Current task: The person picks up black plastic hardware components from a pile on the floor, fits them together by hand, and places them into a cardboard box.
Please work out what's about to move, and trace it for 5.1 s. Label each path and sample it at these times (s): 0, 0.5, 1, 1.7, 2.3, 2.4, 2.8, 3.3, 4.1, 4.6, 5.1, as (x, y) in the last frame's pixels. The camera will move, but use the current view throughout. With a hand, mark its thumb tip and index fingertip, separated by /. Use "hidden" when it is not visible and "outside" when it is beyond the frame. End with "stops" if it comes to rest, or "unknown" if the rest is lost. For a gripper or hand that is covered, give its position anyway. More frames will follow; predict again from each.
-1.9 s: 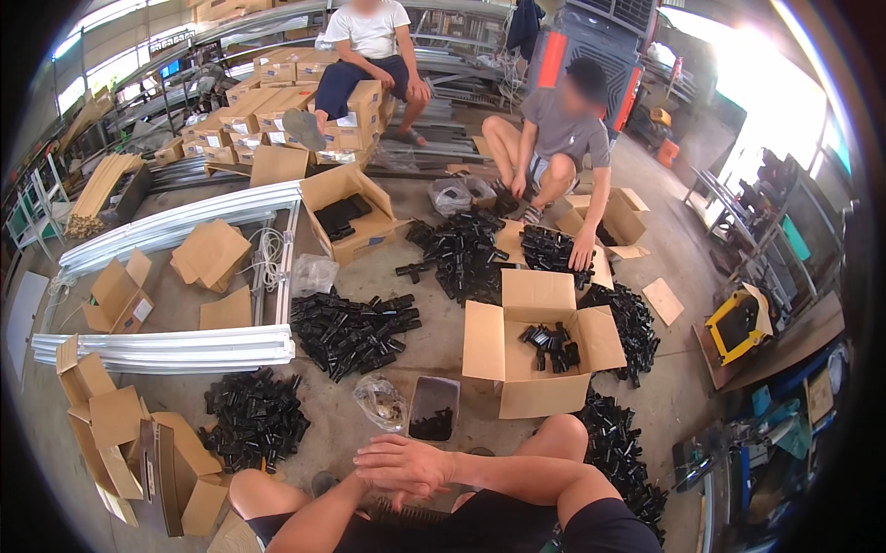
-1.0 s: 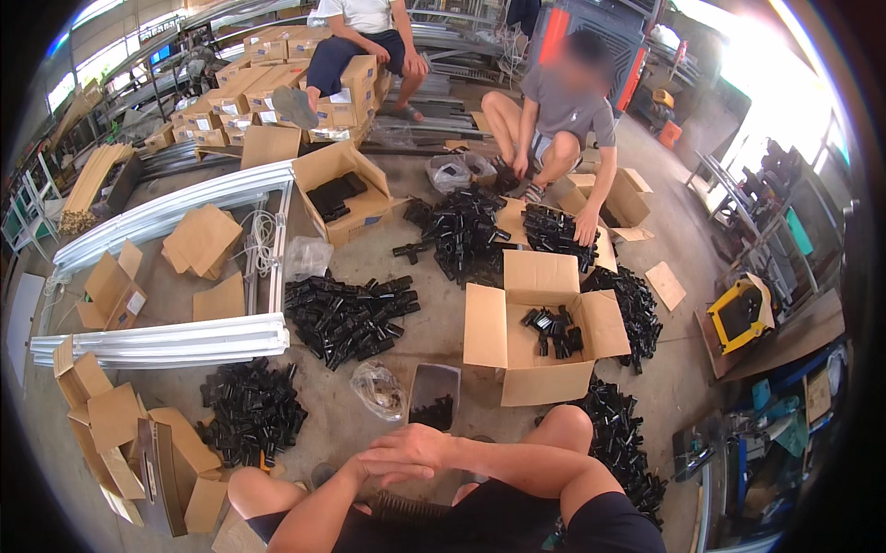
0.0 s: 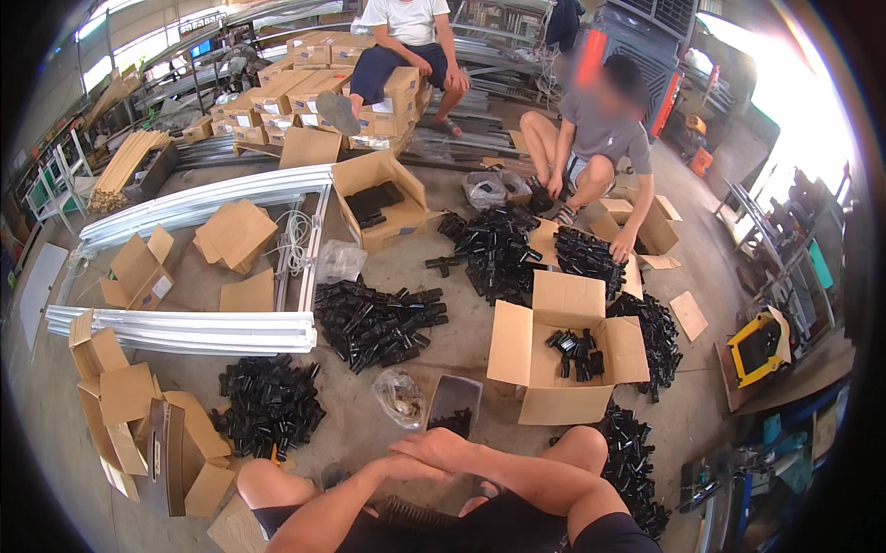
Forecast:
black pipe joint clamp: hidden hidden hidden hidden hidden hidden hidden hidden (560, 376) (560, 376) (580, 354)
left hand: (448, 482)/(447, 474) (446, 475)/(437, 459) (443, 475)/(438, 461) (436, 475)/(437, 446) (433, 475)/(432, 447) (437, 474)/(437, 448) (439, 476)/(438, 447) (436, 477)/(437, 449) (440, 479)/(441, 453) (432, 481)/(434, 453) (426, 484)/(426, 455)
right hand: (416, 460)/(394, 446) (430, 456)/(414, 442) (431, 460)/(414, 445) (546, 500)/(562, 455) (560, 494)/(592, 434) (555, 461)/(578, 407) (463, 435)/(470, 416) (440, 409)/(433, 385) (560, 452)/(537, 425) (586, 407)/(588, 403) (569, 365)/(581, 369)

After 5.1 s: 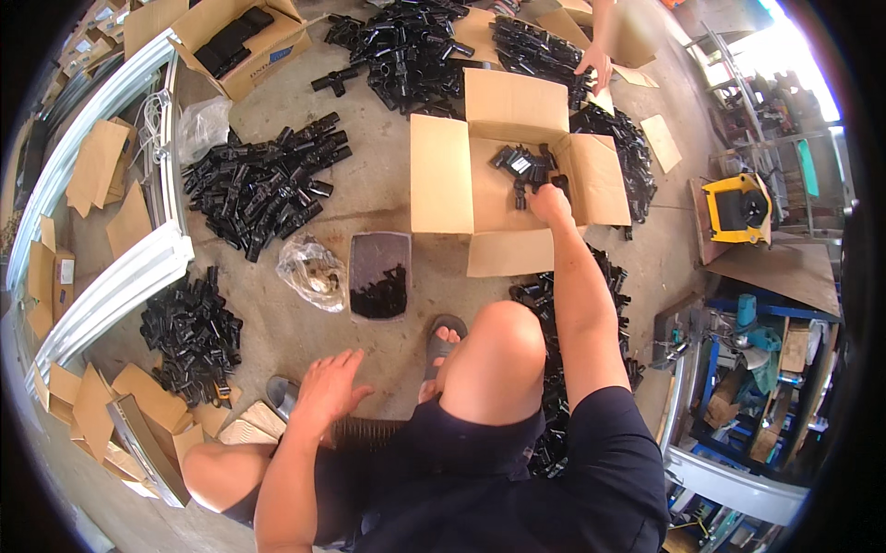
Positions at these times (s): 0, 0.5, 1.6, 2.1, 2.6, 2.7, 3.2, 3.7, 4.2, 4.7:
black pipe joint clamp: (541, 189) hidden (269, 399) (276, 383) (280, 362) (285, 361) (277, 374) (254, 381) (257, 380) (260, 367)
left hand: (367, 391)/(358, 352) (370, 379)/(359, 346) (304, 321)/(323, 314) (313, 323)/(322, 309) (293, 310)/(315, 296) (306, 312)/(320, 297) (325, 330)/(319, 305) (313, 338)/(303, 307) (318, 339)/(306, 309) (310, 338)/(271, 289)
right hand: (523, 193)/(539, 197) (505, 201)/(511, 199) (298, 341)/(296, 308) (305, 330)/(303, 306) (317, 310)/(309, 290) (317, 312)/(308, 291) (311, 327)/(300, 307) (309, 328)/(286, 297) (310, 336)/(288, 307) (308, 306)/(299, 279)

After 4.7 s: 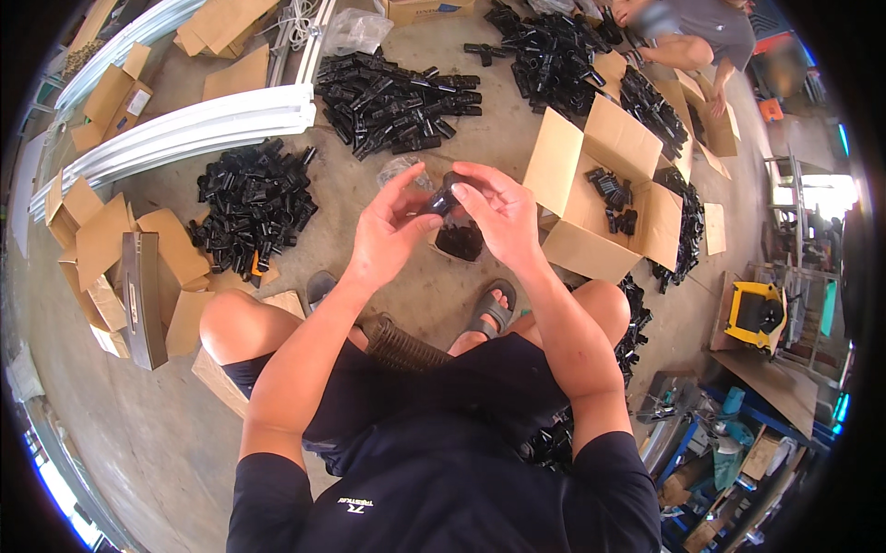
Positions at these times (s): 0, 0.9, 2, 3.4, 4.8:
black pipe joint clamp: (440, 198) (430, 195) (444, 202) (348, 149) (440, 178)
left hand: (435, 222)/(420, 167) (423, 215)/(405, 157) (431, 222)/(443, 170) (340, 167)/(338, 150) (429, 184)/(430, 166)
right hand: (458, 191)/(455, 169) (460, 235)/(459, 232) (461, 205)/(454, 194) (415, 198)/(414, 192) (465, 179)/(462, 165)

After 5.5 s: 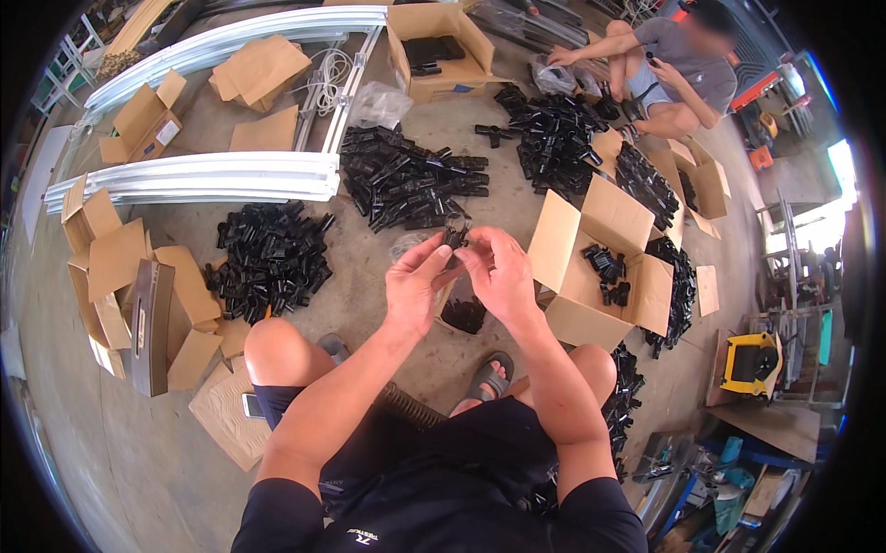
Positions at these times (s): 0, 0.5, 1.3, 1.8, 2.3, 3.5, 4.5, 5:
black pipe joint clamp: (453, 243) (458, 243) (457, 243) (456, 238) (454, 242) (447, 242) (302, 263) hidden
left hand: (444, 250)/(445, 236) (444, 249)/(445, 236) (445, 254)/(447, 242) (444, 252)/(446, 240) (444, 253)/(445, 239) (439, 252)/(441, 240) (323, 266)/(311, 262) (439, 295)/(447, 300)
right hand: (467, 249)/(477, 243) (465, 245)/(478, 246) (466, 249)/(478, 244) (464, 245)/(475, 246) (465, 247)/(475, 246) (465, 250)/(476, 248) (446, 268)/(459, 270) (672, 219)/(658, 228)

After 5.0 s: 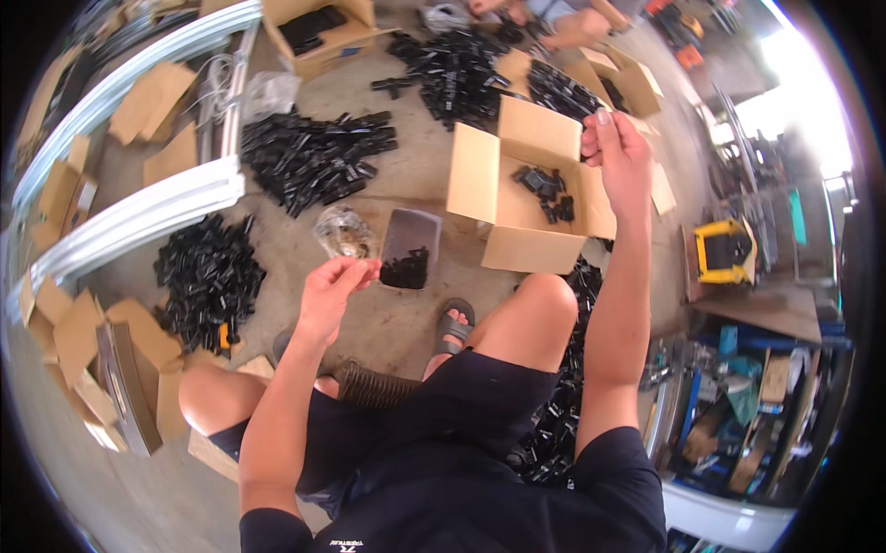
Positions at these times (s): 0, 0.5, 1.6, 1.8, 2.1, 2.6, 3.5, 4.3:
black pipe joint clamp: (561, 210) (559, 207) (400, 237) (364, 254) (348, 246) (361, 235) (355, 225) (364, 239)
left hand: (358, 263)/(369, 266) (372, 282)/(378, 284) (378, 244)/(407, 236) (345, 249)/(368, 244) (332, 242)/(344, 232) (354, 243)/(361, 230) (362, 247)/(356, 221) (364, 258)/(359, 229)
right hand: (591, 118)/(579, 132) (547, 214)/(556, 214) (408, 230)/(397, 238) (369, 240)/(356, 250) (363, 225)/(355, 218) (374, 213)/(368, 210) (368, 239)/(360, 209) (368, 255)/(357, 219)

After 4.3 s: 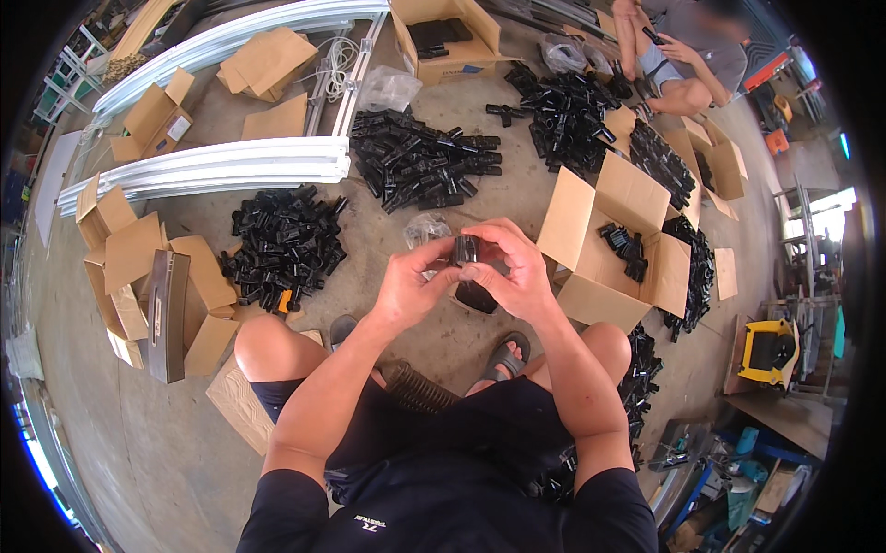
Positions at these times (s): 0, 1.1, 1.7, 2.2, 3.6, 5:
black pipe joint clamp: (467, 252) (466, 247) (470, 244) (463, 240) (458, 249) (449, 254)
left hand: (458, 269)/(460, 241) (460, 270)/(457, 236) (464, 270)/(462, 232) (461, 260)/(443, 211) (448, 266)/(430, 211) (438, 271)/(447, 218)
right hand: (468, 267)/(466, 232) (474, 249)/(471, 226) (479, 241)/(475, 222) (491, 232)/(486, 213) (478, 282)/(479, 281) (469, 255)/(467, 244)

